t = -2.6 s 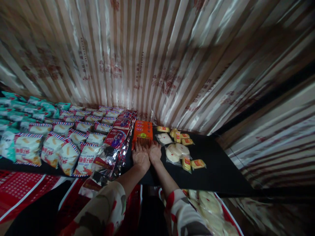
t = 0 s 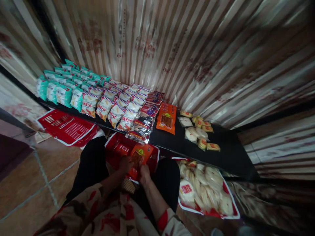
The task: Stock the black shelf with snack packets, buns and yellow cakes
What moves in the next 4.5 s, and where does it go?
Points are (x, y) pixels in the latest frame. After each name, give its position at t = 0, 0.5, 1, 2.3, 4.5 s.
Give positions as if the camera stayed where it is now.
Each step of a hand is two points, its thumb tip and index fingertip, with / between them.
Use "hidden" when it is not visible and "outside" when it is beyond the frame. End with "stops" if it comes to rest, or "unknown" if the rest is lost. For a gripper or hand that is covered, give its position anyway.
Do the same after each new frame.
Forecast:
orange snack packet: (139, 159) (154, 167) (173, 148) (168, 125) (167, 125)
left hand: (132, 163)/(132, 161) (145, 175)/(145, 167) (161, 158)/(159, 145) (168, 138)/(169, 130) unknown
right hand: (138, 159)/(136, 160) (158, 176)/(154, 171) (182, 147)/(177, 146) (175, 126)/(175, 123) unknown

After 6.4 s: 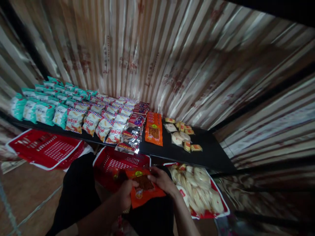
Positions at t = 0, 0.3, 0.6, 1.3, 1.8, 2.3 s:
orange snack packet: (143, 185) (161, 185) (165, 172) (157, 139) (156, 136) (156, 136)
left hand: (140, 185)/(145, 180) (159, 187)/(162, 178) (163, 175)/(164, 165) (156, 139)/(153, 136) (157, 136)/(153, 134) (157, 136)/(152, 133)
right hand: (148, 176)/(147, 170) (169, 172)/(166, 166) (173, 164)/(171, 158) (165, 136)/(164, 133) (164, 133)/(163, 131) (163, 133)/(162, 131)

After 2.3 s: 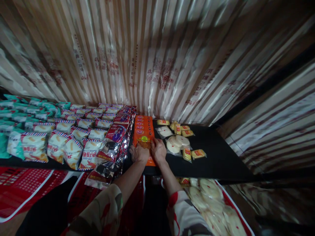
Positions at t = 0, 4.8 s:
left hand: (144, 149)/(139, 145) (143, 161)/(134, 149)
right hand: (153, 142)/(152, 138) (154, 149)/(152, 145)

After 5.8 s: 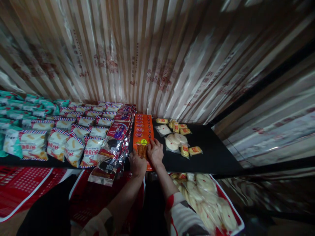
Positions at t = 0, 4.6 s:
orange snack packet: (143, 151) (142, 159)
left hand: (140, 157)/(136, 149) (146, 226)/(150, 208)
right hand: (150, 144)/(150, 139) (158, 205)/(158, 186)

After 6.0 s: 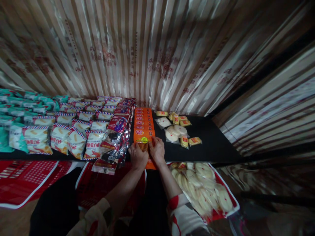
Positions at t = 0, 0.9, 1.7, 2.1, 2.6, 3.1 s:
left hand: (143, 150)/(137, 144) (143, 152)/(138, 144) (148, 155)/(142, 144) (148, 149)/(144, 140) (155, 141)/(150, 131) (155, 141)/(150, 131)
right hand: (151, 142)/(152, 137) (151, 142)/(152, 137) (151, 143)/(153, 138) (158, 139)/(156, 135) (162, 126)/(157, 123) (161, 124)/(157, 121)

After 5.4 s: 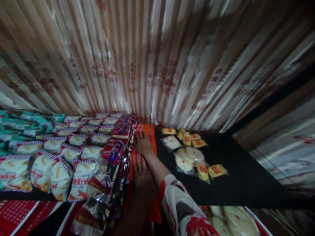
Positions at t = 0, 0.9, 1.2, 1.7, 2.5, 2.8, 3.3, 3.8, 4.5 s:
orange snack packet: hidden (145, 194) (145, 194) (145, 192) (144, 187) (144, 188) (142, 189) (141, 186) (140, 190)
right hand: (135, 140)/(134, 133) (135, 139)/(135, 132) (135, 137)/(136, 130) (153, 142)/(153, 135) (164, 154)/(159, 148) (166, 155)/(160, 149) (170, 151)/(164, 144) (164, 141)/(160, 137) (179, 167)/(169, 158)

